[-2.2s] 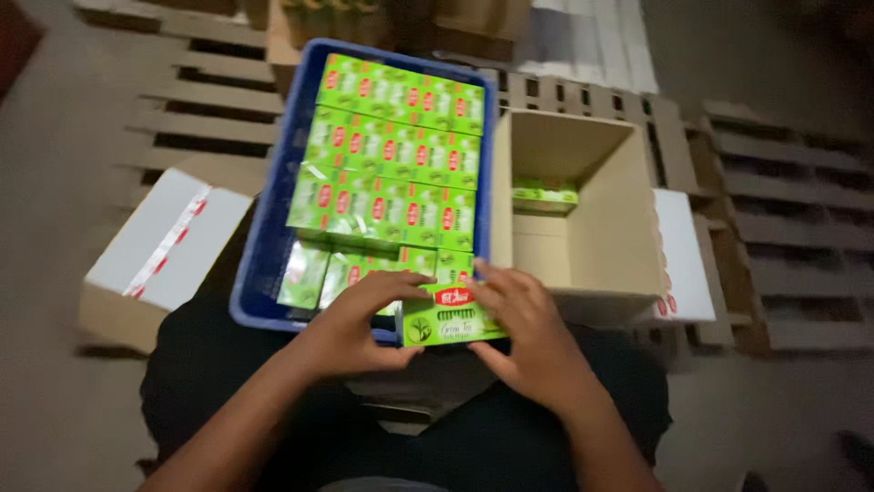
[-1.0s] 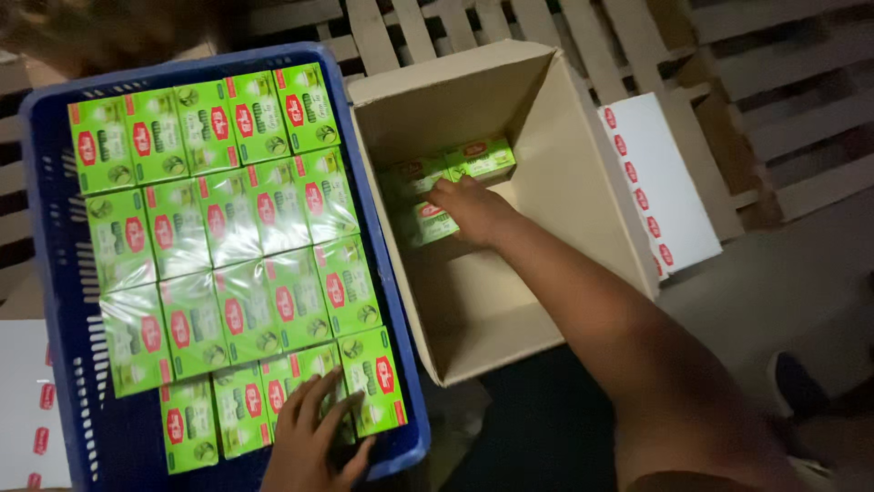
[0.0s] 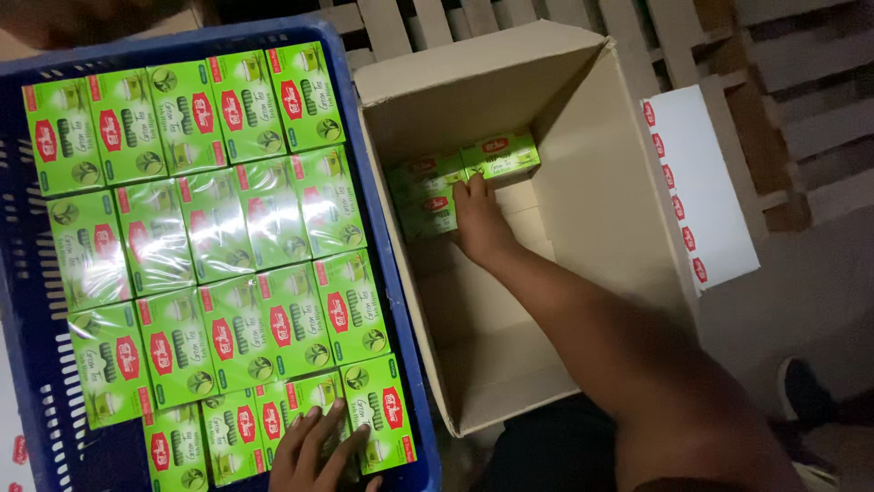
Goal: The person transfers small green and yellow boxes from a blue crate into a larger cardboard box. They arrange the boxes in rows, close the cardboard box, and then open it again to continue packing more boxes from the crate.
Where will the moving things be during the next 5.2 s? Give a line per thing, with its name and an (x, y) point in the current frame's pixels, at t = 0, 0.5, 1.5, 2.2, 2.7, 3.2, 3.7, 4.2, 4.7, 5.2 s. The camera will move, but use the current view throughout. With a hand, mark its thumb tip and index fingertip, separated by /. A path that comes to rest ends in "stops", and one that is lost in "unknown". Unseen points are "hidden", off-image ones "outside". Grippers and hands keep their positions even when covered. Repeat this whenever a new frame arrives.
small green tea box: (321, 406) (321, 406) (323, 421) (297, 427) outside (491, 468) (539, 219) (497, 185) stops
left hand: (384, 473)/(364, 426) (373, 470)/(363, 427) (312, 488)/(285, 453) outside/(236, 447) outside outside outside/(400, 443) (384, 479)/(389, 426) (383, 459)/(391, 425) (392, 464)/(394, 423)
right hand: (455, 239)/(459, 201) (505, 233)/(504, 199) (522, 388)/(522, 386) (527, 399)/(516, 397) outside outside (583, 262)/(566, 219) (517, 205)/(507, 173) (528, 192)/(505, 180) (487, 222)/(493, 174)

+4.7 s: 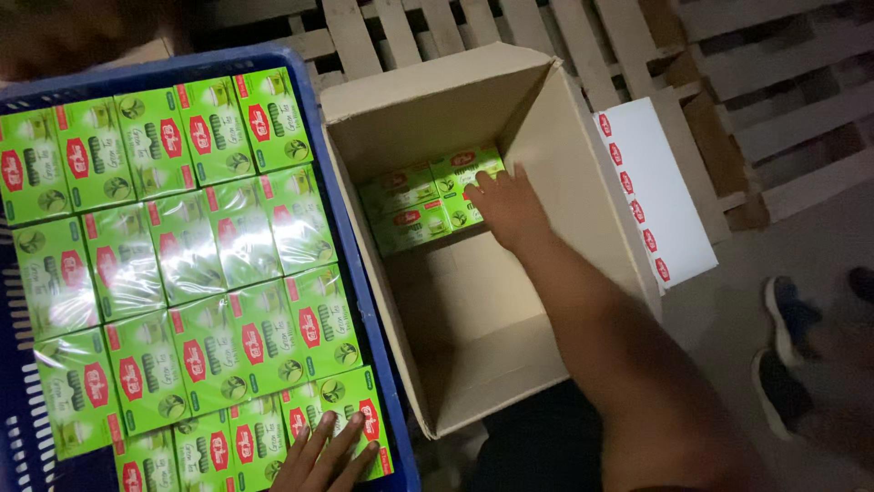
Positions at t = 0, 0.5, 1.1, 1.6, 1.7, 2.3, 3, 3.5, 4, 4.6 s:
small green tea box: (355, 417) (355, 417) (355, 417) (355, 417) (355, 417) (355, 417) (355, 417) (357, 446) outside (529, 450)
left hand: (370, 478)/(377, 442) (380, 482)/(380, 440) outside/(379, 441) outside/(375, 453) outside/(373, 458) outside/(314, 467) (325, 446)/(322, 422) (339, 417)/(348, 404) outside outside/(388, 465)
right hand: (502, 207)/(479, 196) (465, 237)/(468, 191) (460, 266)/(435, 203) (491, 243)/(483, 212) (490, 294)/(477, 260) (512, 417)/(495, 416) (506, 408)/(487, 408) (506, 396)/(486, 391) outside outside/(571, 430)

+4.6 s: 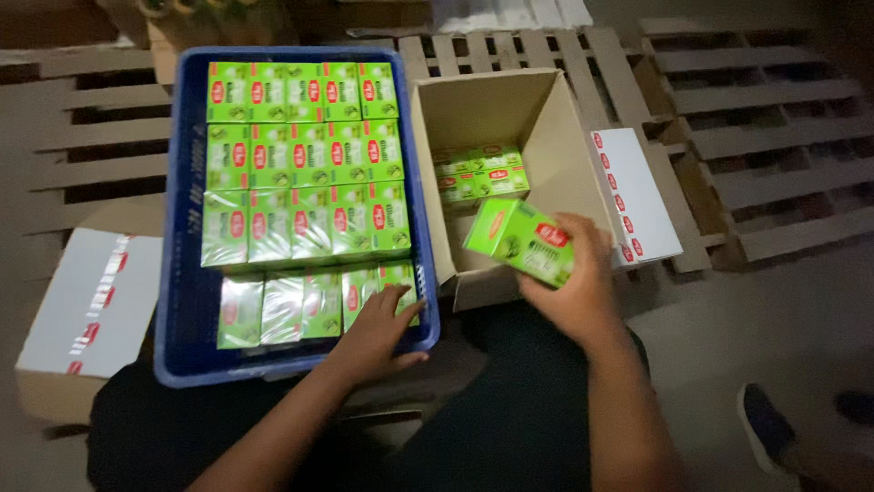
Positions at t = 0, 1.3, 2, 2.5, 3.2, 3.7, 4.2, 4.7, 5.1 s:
small green tea box: (523, 242) (447, 217) (455, 214) (459, 208) stops
small green tea box: (225, 227) (225, 227) (225, 227) (225, 227) (225, 227) (225, 229) (228, 229) (228, 258) (396, 297)
left hand: (424, 360)/(423, 303) (395, 389)/(399, 378) (409, 383)/(406, 361) (424, 357)/(412, 337) (330, 313)/(327, 314) (246, 269)/(221, 249) (250, 268)/(229, 253) (252, 319)/(185, 296) (403, 381)/(389, 354)
right hand: (521, 282)/(548, 225) (457, 240)/(453, 209) (472, 223)/(464, 184) (491, 169)/(485, 158) (496, 257)/(483, 248) (515, 241)/(504, 234) (513, 244)/(502, 241) (438, 279)/(428, 265) (403, 314)/(422, 275)

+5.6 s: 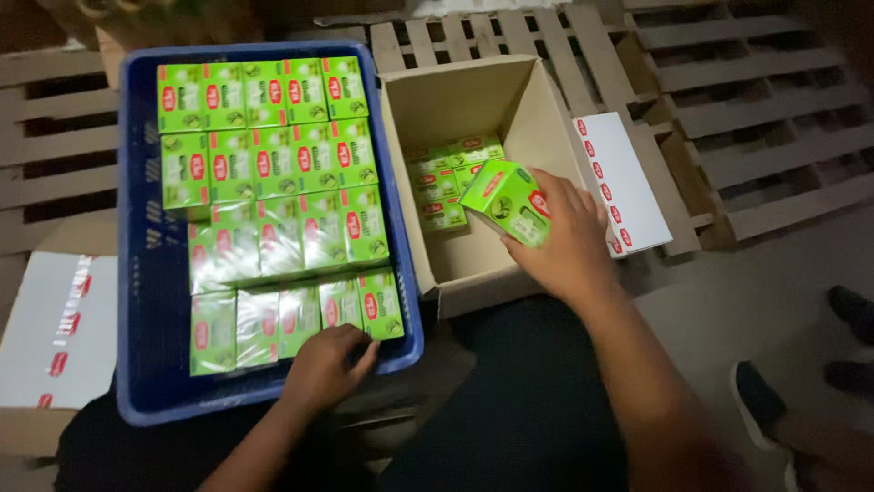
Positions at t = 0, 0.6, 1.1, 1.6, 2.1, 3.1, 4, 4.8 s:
small green tea box: (512, 202) (483, 206) (482, 206) (484, 210) (488, 202) stops
small green tea box: (236, 242) (236, 242) (236, 242) (236, 242) (236, 242) (236, 242) (231, 247) (241, 284)
left hand: (378, 348)/(372, 347) (374, 345)/(362, 346) (373, 357)/(361, 360) (375, 355)/(363, 358) (372, 342)/(359, 348) (258, 306)/(263, 307) (259, 279)/(223, 271) (237, 344)/(193, 293)
right hand: (505, 244)/(526, 176) (494, 203)/(481, 192) (497, 208)/(471, 191) (482, 213)/(485, 194) (489, 169)/(490, 172) (472, 250)/(465, 247) (479, 254)/(470, 256) (425, 288)/(414, 263)

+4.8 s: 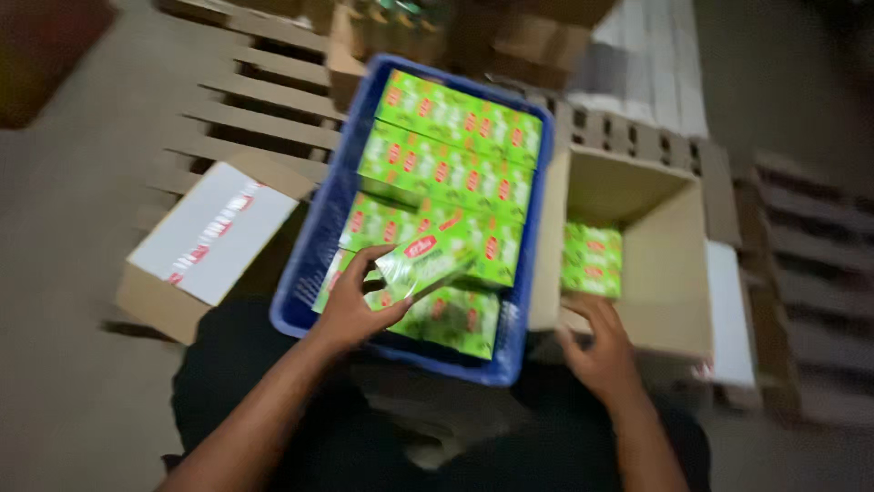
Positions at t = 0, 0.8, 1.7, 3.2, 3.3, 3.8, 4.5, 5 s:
small green tea box: (426, 258) (610, 312) (551, 293) (543, 300) (541, 301) (540, 302) (560, 291) (560, 291)
left hand: (411, 303)/(393, 249) (498, 355)/(490, 314) (472, 363)/(465, 358) (476, 359)/(469, 352) (475, 360)/(467, 356) (474, 362)/(468, 355) (483, 350)/(468, 352) (458, 299)/(458, 289)
right hand: (562, 327)/(562, 303) (609, 343)/(648, 298) (558, 317)/(551, 275) (565, 297)/(575, 295) (559, 303)/(574, 302) (558, 303)/(574, 304) (602, 290)/(595, 290) (603, 317)/(600, 311)

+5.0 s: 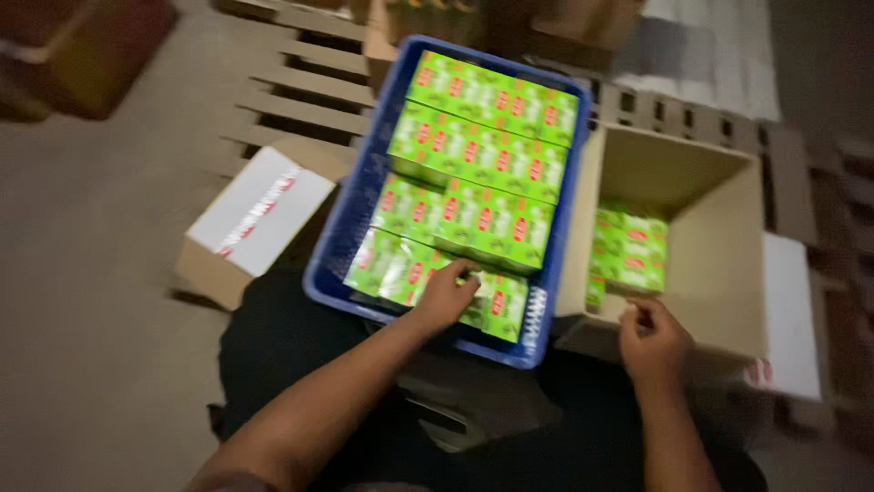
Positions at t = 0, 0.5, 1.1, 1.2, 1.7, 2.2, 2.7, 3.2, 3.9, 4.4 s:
small green tea box: (460, 215) (460, 215) (463, 210) (457, 213) (488, 248) (670, 329) (676, 279) (634, 294) (628, 297) (624, 301)
left hand: (481, 283)/(482, 274) (474, 252)/(465, 211) (470, 252)/(455, 225) (462, 249)/(446, 218) (462, 290)/(459, 223) (559, 361)/(577, 278) (535, 361)/(533, 340) (529, 359)/(523, 344) (533, 357)/(517, 346) (525, 360)/(515, 345)
right hand: (636, 309)/(633, 302) (633, 296)/(632, 287) (631, 294)/(629, 289) (628, 292)/(627, 287) (576, 304)/(582, 273) (676, 373)/(699, 312) (685, 307)/(691, 266) (660, 302)/(641, 268) (641, 328)/(630, 280) (626, 318)/(624, 280)

